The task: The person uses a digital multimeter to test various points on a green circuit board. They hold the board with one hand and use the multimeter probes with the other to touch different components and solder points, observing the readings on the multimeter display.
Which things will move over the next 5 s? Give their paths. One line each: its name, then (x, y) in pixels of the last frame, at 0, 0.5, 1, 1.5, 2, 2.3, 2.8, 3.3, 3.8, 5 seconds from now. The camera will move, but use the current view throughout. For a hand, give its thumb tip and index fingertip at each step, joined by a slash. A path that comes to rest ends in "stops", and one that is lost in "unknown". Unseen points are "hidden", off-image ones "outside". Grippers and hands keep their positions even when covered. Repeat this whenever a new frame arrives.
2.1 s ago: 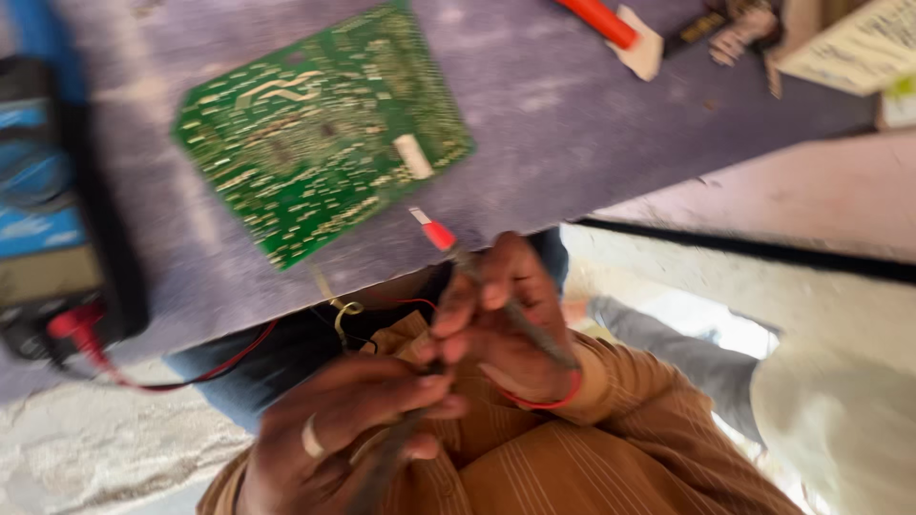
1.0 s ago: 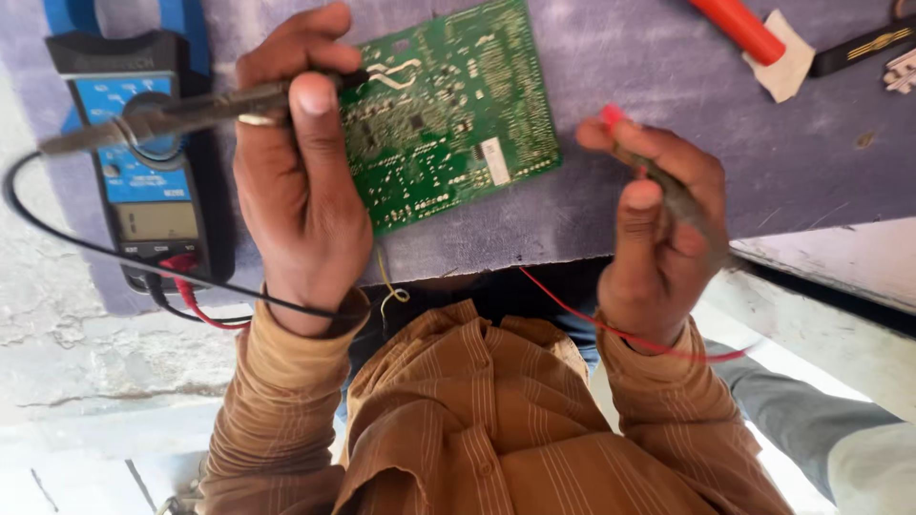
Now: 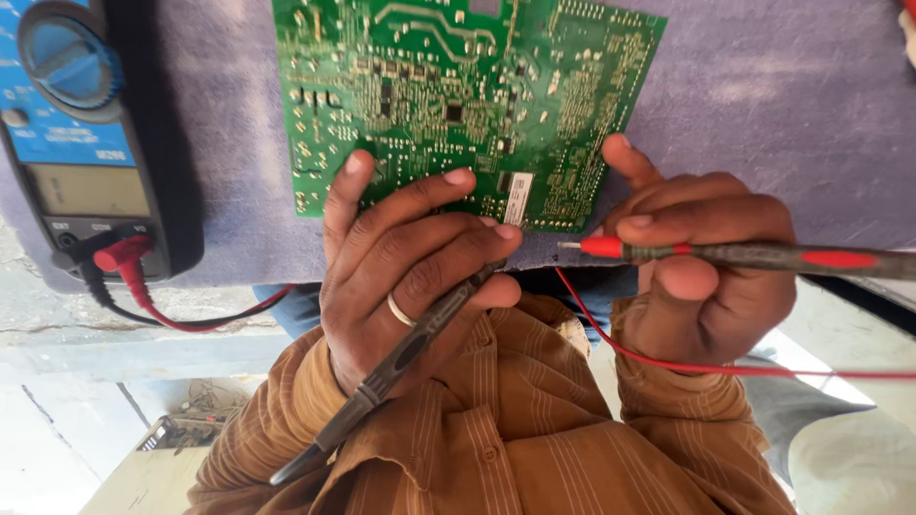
green circuit board: (461, 103) (454, 109) (441, 105) (441, 104) (449, 100) (457, 98) (462, 98) (464, 103) (470, 104) (488, 83)
red multimeter probe: (766, 256) (747, 257) (722, 253) (722, 253) (731, 258) (742, 260) (744, 262) (744, 263) (745, 267) (756, 223)
black multimeter probe: (401, 358) (397, 342) (389, 332) (385, 331) (388, 333) (391, 335) (391, 332) (348, 326) (347, 272) (390, 232)
left hand: (527, 290)/(502, 232) (534, 293)/(511, 233) (529, 285)/(501, 223) (525, 290)/(501, 226) (533, 293)/(508, 228) (530, 295)/(501, 234) (533, 292)/(503, 229) (489, 272)/(448, 191) (499, 203)/(464, 142) (506, 176)/(485, 136)
right hand: (694, 278)/(659, 228) (669, 274)/(651, 217) (643, 271)/(635, 211) (640, 268)/(630, 207) (652, 274)/(640, 212) (654, 273)/(641, 216) (667, 278)/(638, 221) (661, 274)/(647, 219) (653, 264)/(641, 216) (673, 209)/(651, 203)

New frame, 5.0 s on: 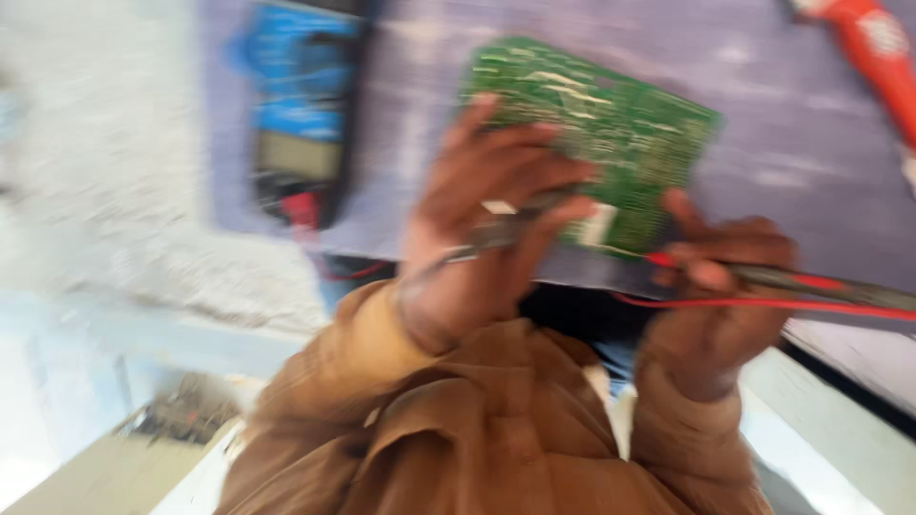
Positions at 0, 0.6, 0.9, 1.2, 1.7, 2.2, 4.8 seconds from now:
green circuit board: (590, 140) (622, 123) (578, 128) (575, 140) (577, 142) (582, 142) (573, 125)
red multimeter probe: (780, 280) (779, 237) (785, 266) (781, 288) (792, 294) (800, 274) (684, 147)
black multimeter probe: (494, 233) (552, 213) (505, 191) (493, 211) (484, 220) (494, 206) hidden
left hand: (591, 206)/(583, 175) (586, 197)/(596, 179) (595, 181)/(581, 153) (594, 198)/(578, 163) (591, 197)/(575, 166) (593, 189)/(574, 166) unknown
right hand: (713, 258)/(693, 257) (695, 204)/(689, 217) (703, 259)/(687, 241) (708, 272)/(687, 250) (706, 281)/(681, 251) (721, 265)/(700, 241) (639, 147)/(630, 134)

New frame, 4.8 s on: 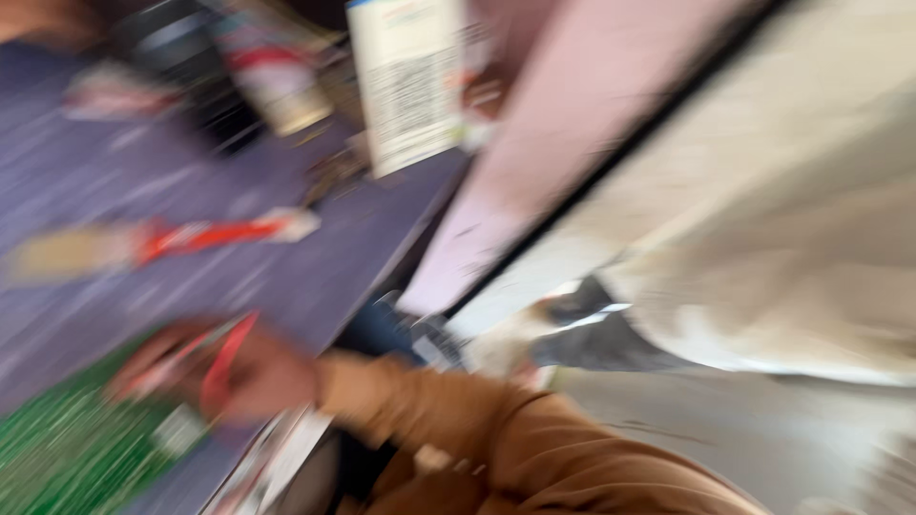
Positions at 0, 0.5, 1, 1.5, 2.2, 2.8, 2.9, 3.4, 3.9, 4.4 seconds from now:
green circuit board: (86, 436) (86, 436) (86, 436) (73, 445) (40, 451) (41, 454) (54, 455) (84, 444) (79, 451) (74, 462)
red multimeter probe: (186, 358) (332, 243) (269, 290) (191, 304) (272, 345) (210, 389) (214, 394) (267, 402) (255, 408) (239, 419)
right hand: (155, 391)/(145, 392) (327, 240)/(305, 222) (222, 315)/(221, 295) (148, 347)/(163, 327) (246, 374)/(244, 349) (175, 420)/(184, 400) (188, 419)/(190, 404) (254, 434)/(244, 416) (243, 443)/(229, 420) (229, 460)/(216, 432)

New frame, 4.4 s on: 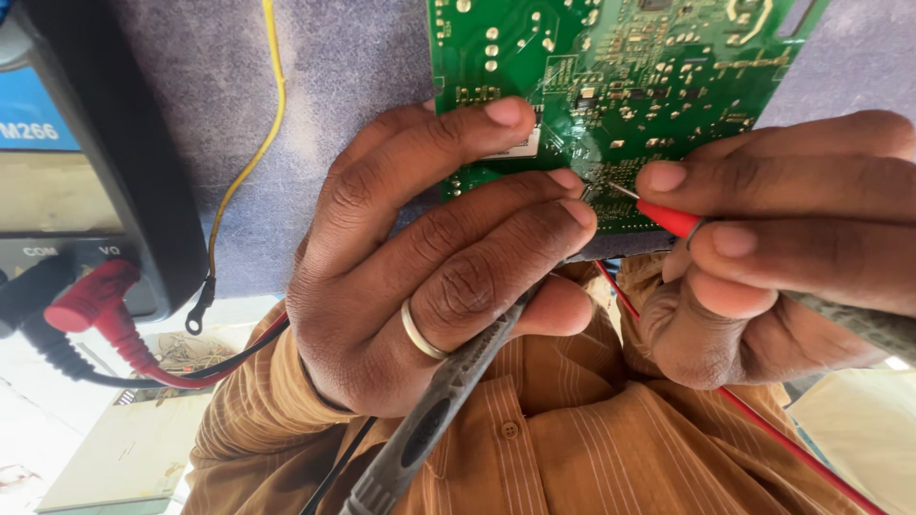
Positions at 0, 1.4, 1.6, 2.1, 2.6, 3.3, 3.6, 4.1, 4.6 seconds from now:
green circuit board: (618, 60) (617, 66) (618, 66) (624, 60) (625, 61) outside outside outside outside
red multimeter probe: (794, 293) (783, 287) (781, 291) (780, 293) (784, 292) (812, 252) (796, 187) (815, 194) (814, 198)
black multimeter probe: (437, 411) (436, 401) (436, 402) (435, 399) (436, 402) (488, 369) (531, 277) (535, 281) (529, 286)
left hand: (587, 311)/(574, 204) (581, 301)/(572, 199) (585, 305)/(578, 198) (587, 297)/(576, 194) (589, 298)/(581, 198) (623, 294)/(601, 202) (605, 267)/(583, 193) (608, 273)/(595, 196) (607, 270)/(598, 191)
right hand: (652, 262)/(713, 233) (651, 253)/(725, 225) (645, 277)/(722, 235) (659, 280)/(708, 231) (726, 297)/(723, 238) (712, 233)/(732, 198) (700, 190)/(708, 155) (730, 174)/(741, 139) (729, 169)/(742, 140)

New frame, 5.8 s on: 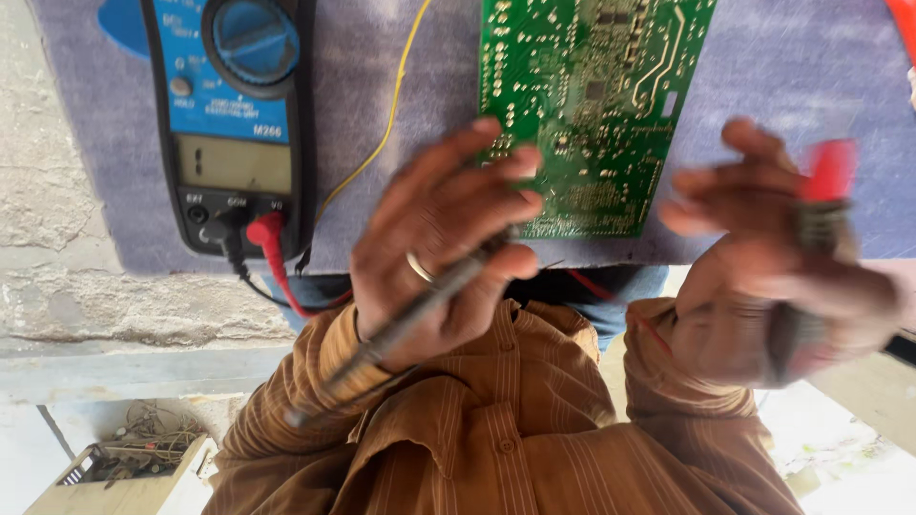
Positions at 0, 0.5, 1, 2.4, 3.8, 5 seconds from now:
green circuit board: (590, 89) (785, 135) (896, 75) (707, 191) (457, 170) (573, 90)
red multimeter probe: (813, 265) (822, 249) outside (787, 291) hidden (674, 289)
black multimeter probe: (408, 318) (428, 259) (426, 224) (371, 293) (422, 340) (401, 301)
left hand: (540, 257)/(525, 191) (543, 272)/(572, 210) (530, 243)/(550, 185) (429, 306)/(458, 210) (494, 350)/(487, 254) (509, 275)/(488, 225)
right hand: (671, 302)/(698, 259) (755, 205)/(814, 182) outside (713, 255)/(760, 273) (659, 335)/(668, 326) (597, 279)/(594, 235)

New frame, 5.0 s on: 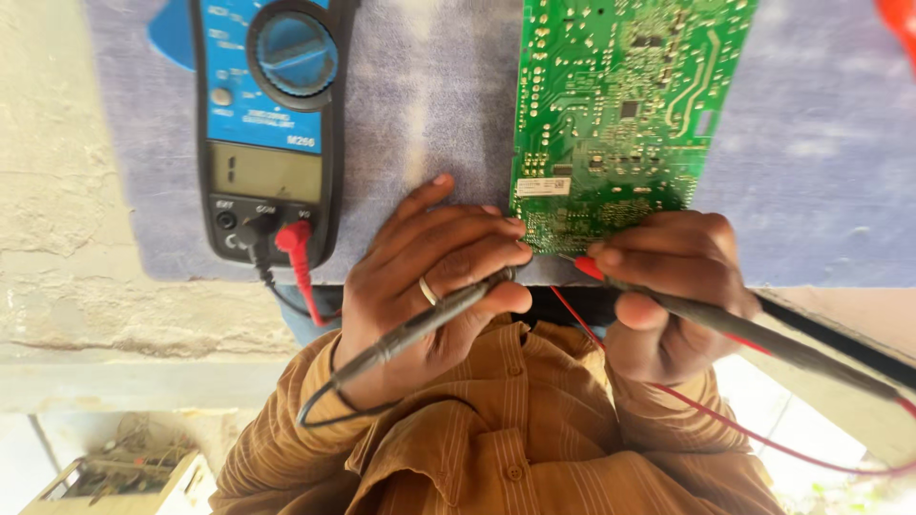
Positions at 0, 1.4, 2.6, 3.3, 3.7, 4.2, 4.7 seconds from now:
red multimeter probe: (723, 323) (706, 300) (700, 307) (706, 311) (710, 316) (712, 317) (719, 315)
black multimeter probe: (422, 323) (439, 293) (440, 297) (437, 299) (444, 300) stops
right hand: (638, 309)/(630, 261) (600, 288)/(607, 246) (599, 298)/(607, 247) (603, 306)/(613, 252) (604, 311)/(612, 256) (602, 303)/(616, 250) (608, 308)/(616, 251)

